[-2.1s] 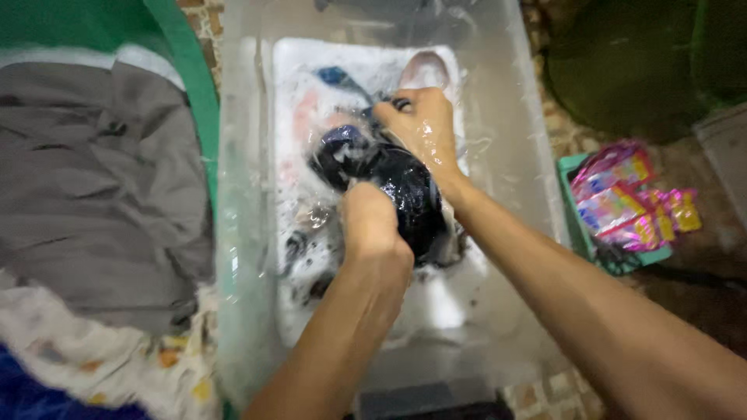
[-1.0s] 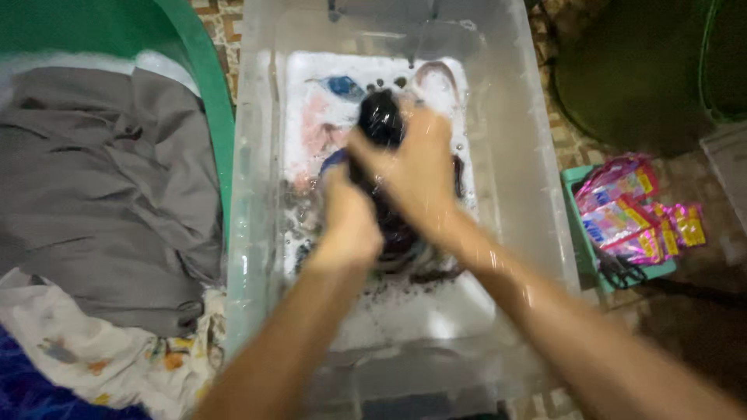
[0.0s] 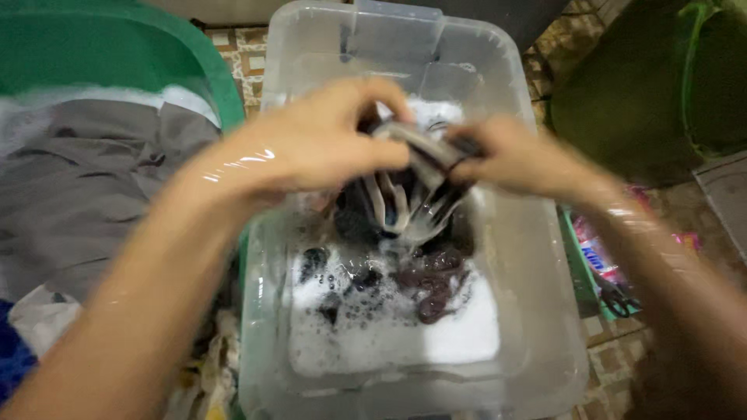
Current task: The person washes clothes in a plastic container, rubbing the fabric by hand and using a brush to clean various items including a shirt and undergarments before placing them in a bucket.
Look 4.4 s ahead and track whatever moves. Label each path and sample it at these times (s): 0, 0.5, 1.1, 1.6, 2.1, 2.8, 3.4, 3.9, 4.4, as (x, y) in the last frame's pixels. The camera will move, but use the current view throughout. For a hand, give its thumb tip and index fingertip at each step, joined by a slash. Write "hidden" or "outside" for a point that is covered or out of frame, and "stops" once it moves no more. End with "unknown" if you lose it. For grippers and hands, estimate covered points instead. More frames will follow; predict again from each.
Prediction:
black garment with striped trim: (403, 187) (398, 209) hidden (443, 118) outside hidden outside outside outside
left hand: (392, 164)/(394, 145) (387, 281)/(385, 217) (363, 61)/(409, 37) (420, 22)/(457, 49) outside/(466, 17) outside outside outside (390, 308)/(382, 279)
right hand: (462, 176)/(450, 151) (408, 238)/(409, 240) outside (492, 140)/(409, 143) (370, 115)/(382, 155) outside outside outside (422, 194)/(412, 197)

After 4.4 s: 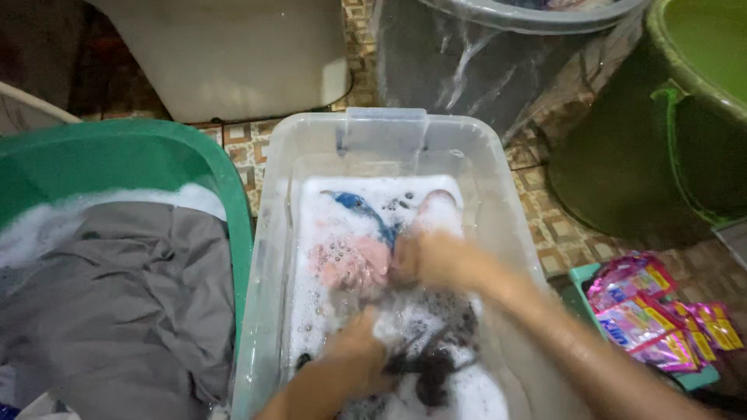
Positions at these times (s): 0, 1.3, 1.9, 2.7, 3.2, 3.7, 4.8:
brown underwear: (430, 364) (388, 306) (415, 287) (364, 295) (326, 298) (331, 311) (327, 308)
left hand: (388, 386)/(380, 355) (371, 289)/(389, 283) (348, 304)/(338, 285) (315, 253)/(301, 251) (307, 229)/(293, 223) (308, 233)/(294, 228) (302, 255)/(308, 237)
right hand: (409, 270)/(401, 272) (409, 306)/(395, 300) (502, 267)/(503, 278) (421, 278)/(425, 286) outside (394, 368)/(389, 366) (374, 220)/(381, 227)

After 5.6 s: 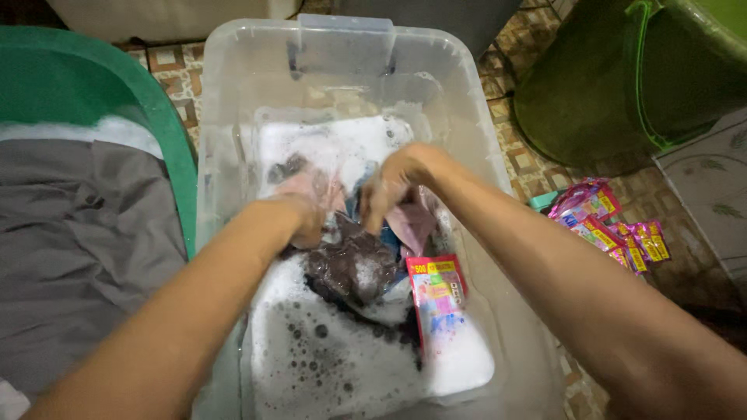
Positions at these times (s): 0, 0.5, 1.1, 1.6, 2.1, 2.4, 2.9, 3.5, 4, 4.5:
brown underwear: (350, 266) (345, 314) (329, 270) (292, 199) (300, 180) (298, 181) (367, 185) (358, 195) (321, 205) (292, 210)
gray scrub brush: hidden hidden hidden (429, 103) (402, 177) (426, 188) (466, 140) (467, 147) (433, 121) (353, 148)
left hand: (308, 224)/(328, 193) (323, 261)/(331, 253) (334, 202)/(321, 202) (311, 134)/(342, 151) (319, 96)/(338, 122) (235, 9)/(247, 41) (375, 114)/(386, 130) (298, 161)/(326, 154) (291, 167)/(290, 194) (246, 168)/(219, 145)
right hand: (375, 239)/(362, 232) (356, 210)/(345, 201) (398, 233)/(393, 223) (411, 127)/(429, 129) (406, 213)/(363, 181) (444, 217)/(408, 195) (478, 170)/(441, 157) (478, 187)/(438, 168) (434, 155)/(406, 133) (347, 166)/(373, 150)

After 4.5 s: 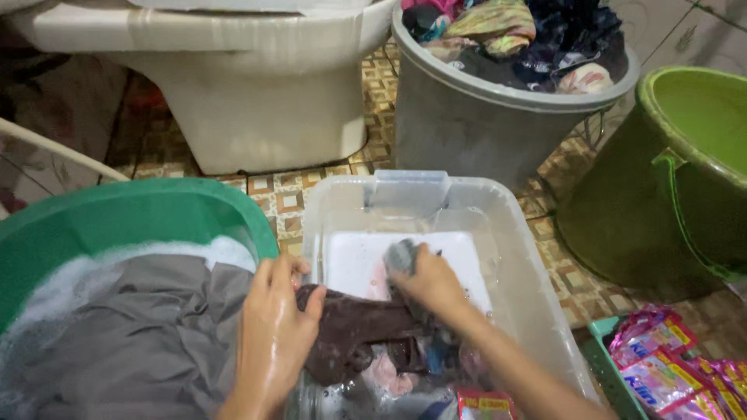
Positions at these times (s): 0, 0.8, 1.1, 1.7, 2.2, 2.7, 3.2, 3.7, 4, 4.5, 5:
brown underwear: (356, 329) (327, 324) (316, 329) (346, 348) (409, 323) (386, 333) (390, 305) (396, 317) (399, 324) (406, 296) (424, 290)
gray scrub brush: (404, 266) (359, 290) (340, 291) (350, 315) (396, 340) (456, 372) stops
left hand: (320, 292)/(301, 274) (299, 289)/(306, 306) (295, 278)/(307, 295) (323, 278)/(312, 285) (361, 246)/(389, 261) (356, 266)/(367, 267) (383, 276)/(400, 274) (375, 256)/(401, 264) (373, 273)/(362, 272) (415, 321)/(395, 279) (412, 233)/(412, 193)
right hand: (394, 274)/(418, 259) (359, 257)/(363, 253) (339, 262)/(351, 262) (346, 307)/(360, 277) (413, 278)/(416, 268) (399, 277)/(408, 293) (398, 260)/(399, 290) (383, 276)/(382, 295) (420, 245)/(428, 270) (420, 260)/(411, 258) (452, 267)/(406, 252)

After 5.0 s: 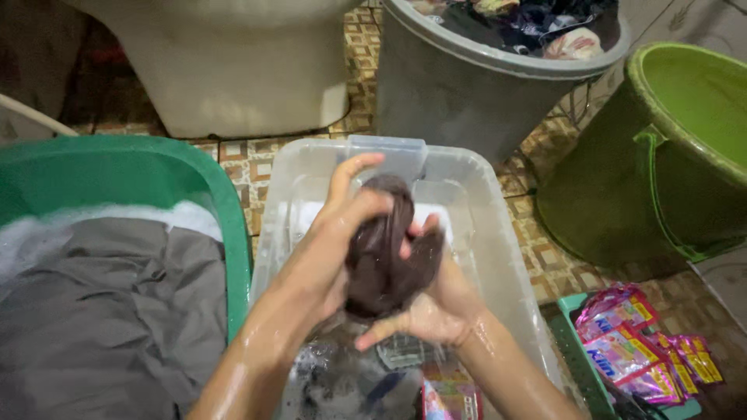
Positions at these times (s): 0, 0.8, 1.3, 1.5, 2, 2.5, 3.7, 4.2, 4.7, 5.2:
brown underwear: (388, 251) (463, 77) (503, 17) stops
pink underwear: (357, 333) (357, 333) (357, 333) (358, 277) (369, 190) (401, 182) (409, 237) (343, 221) (374, 285) (388, 277)
left hand: (385, 202)/(387, 162) (427, 100)/(392, 13) (359, 264)/(353, 270) (355, 348)/(347, 321) (346, 206)/(347, 201) (329, 192)/(336, 193) (328, 208)/(348, 216) (355, 233)/(371, 252) (358, 275)/(366, 271) (371, 288)/(379, 253)
right hand: (424, 238)/(380, 224) (436, 118)/(440, 88) (467, 82)/(480, 64) (380, 267)/(379, 262) (438, 207)/(431, 195) (512, 184)/(496, 199) (490, 219)/(469, 236) (374, 237)/(370, 250) (400, 244)/(408, 252) (394, 258)/(387, 264)

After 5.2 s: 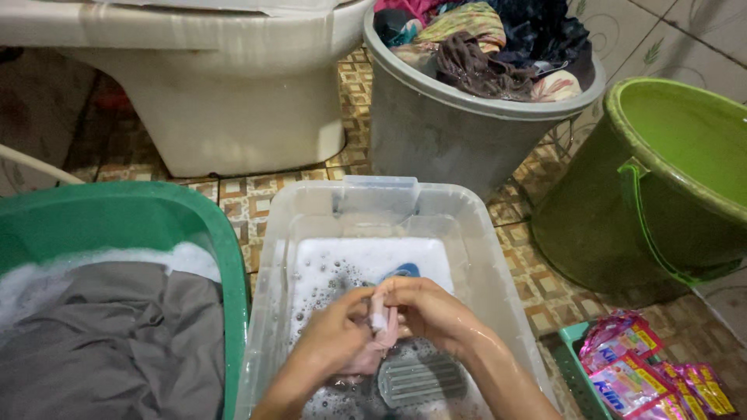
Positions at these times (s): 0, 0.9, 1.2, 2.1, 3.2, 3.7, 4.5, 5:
pink underwear: (373, 333) (349, 343) (350, 342) (367, 334) (403, 331) (357, 284) (403, 303) (352, 302)
small white scrap: (378, 313) (354, 305) (349, 312) hidden (340, 186) hidden hidden hidden
left hand: (364, 326)/(372, 288) (349, 293)/(357, 288) (347, 293)/(362, 303) (371, 296)/(360, 294) (313, 181)/(312, 180) (299, 216)/(299, 181) (325, 313)/(327, 310) (312, 255)/(338, 244)
right hand: (386, 295)/(379, 301) (370, 316)/(363, 293) (369, 310)/(360, 288) (380, 288)/(376, 305) (443, 266)/(432, 275) (359, 217)/(370, 217) (470, 227)/(471, 235) (408, 356)/(391, 352)

